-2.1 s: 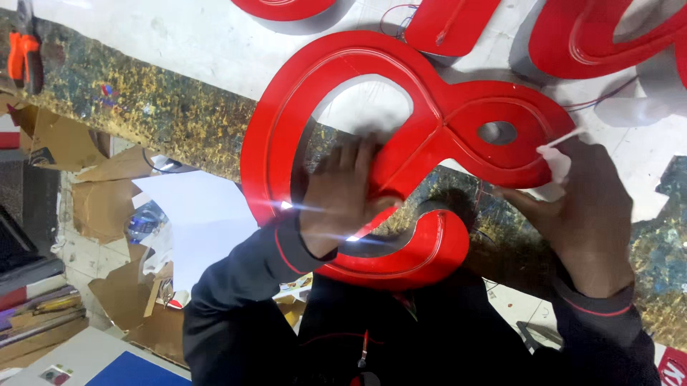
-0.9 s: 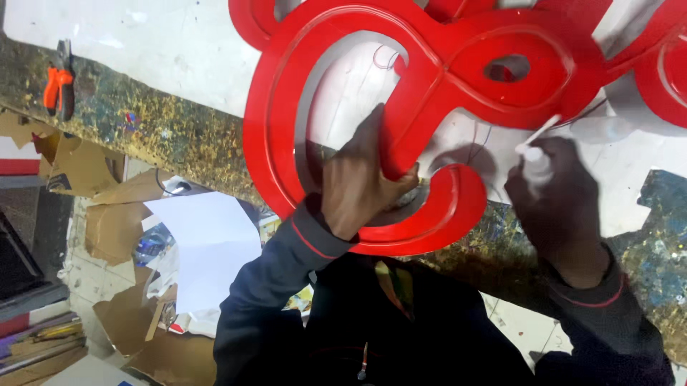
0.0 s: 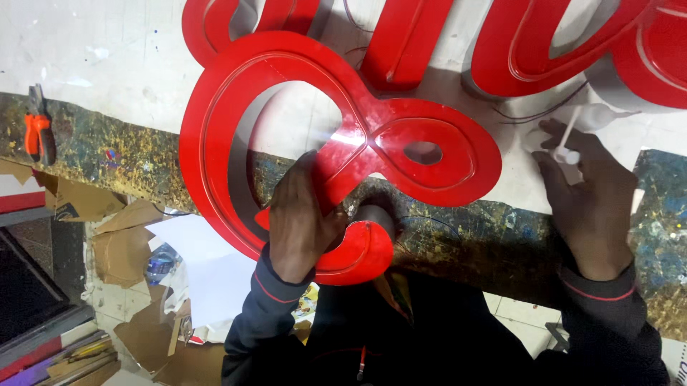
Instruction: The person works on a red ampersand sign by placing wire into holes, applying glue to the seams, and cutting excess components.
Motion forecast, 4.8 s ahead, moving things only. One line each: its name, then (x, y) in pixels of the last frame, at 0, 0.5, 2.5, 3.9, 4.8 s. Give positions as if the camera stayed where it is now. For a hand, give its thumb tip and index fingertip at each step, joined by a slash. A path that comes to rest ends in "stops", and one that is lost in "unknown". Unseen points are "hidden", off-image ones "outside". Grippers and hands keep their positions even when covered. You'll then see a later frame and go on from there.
red ampersand sign: (343, 161) (334, 160) (330, 159) stops
small white glue bottle with nozzle: (567, 164) (560, 151) (546, 151) hidden hidden
yellow and black utility knife: hidden hidden hidden (549, 68) (538, 88)
left hand: (336, 210)/(314, 153) (449, 218)/(437, 155) (410, 93)/(412, 92) (431, 152)/(401, 101) (429, 153)/(396, 102)
right hand: (542, 152)/(553, 130) (545, 171)/(575, 150) unknown

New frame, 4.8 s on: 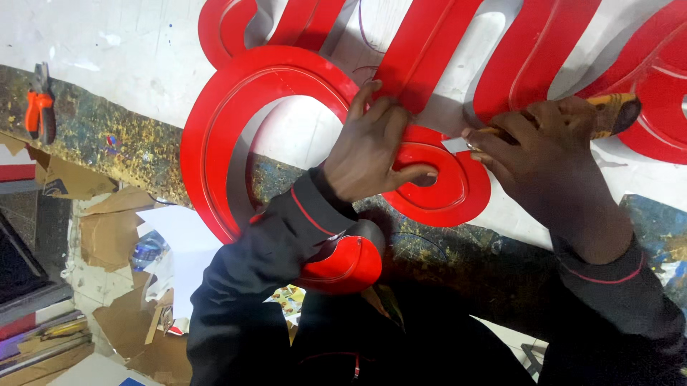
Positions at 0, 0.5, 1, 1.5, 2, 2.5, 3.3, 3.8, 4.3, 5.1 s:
yellow and black utility knife: (547, 127) (545, 126) (541, 132) (539, 124) (537, 126) (539, 129) (542, 127) (539, 125) (537, 125) (533, 132)
left hand: (438, 177)/(410, 123) (439, 174)/(411, 122) (438, 176)/(413, 120) (440, 176)/(413, 115) (440, 173)/(410, 78) (442, 175)/(409, 78) (436, 171)/(403, 119) (433, 175)/(407, 119) (438, 173)/(406, 117) (439, 172)/(403, 112)
right hand: (482, 151)/(475, 133) (476, 151)/(474, 134) (485, 162)/(482, 128) (479, 154)/(489, 126) (481, 154)/(491, 128) (494, 157)/(498, 132) (484, 152)/(494, 130) (482, 153)/(491, 129) (479, 152)/(495, 128) (483, 158)/(485, 122)

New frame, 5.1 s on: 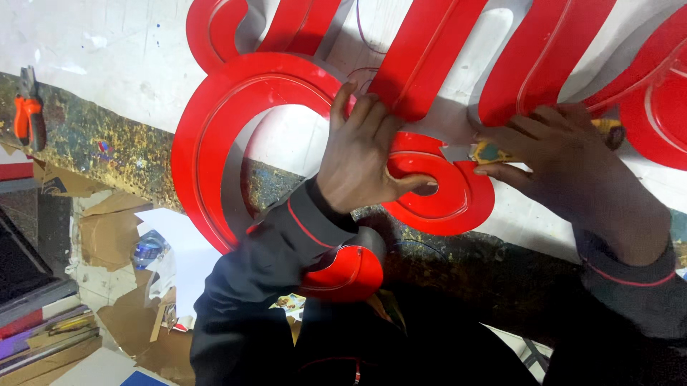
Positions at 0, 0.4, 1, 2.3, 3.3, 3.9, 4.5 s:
right hand: (485, 170)/(487, 132) (479, 175)/(481, 129) (478, 169)/(478, 127) (479, 164)/(476, 121) (485, 164)/(483, 130) stops

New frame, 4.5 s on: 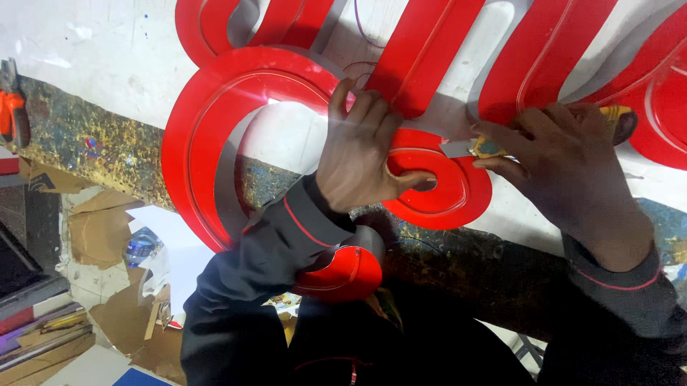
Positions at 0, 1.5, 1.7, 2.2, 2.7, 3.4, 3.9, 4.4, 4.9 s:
yellow and black utility knife: (540, 136) (546, 143) (542, 143) (538, 136) (528, 145) (542, 142) (534, 136) (531, 137) (546, 145)

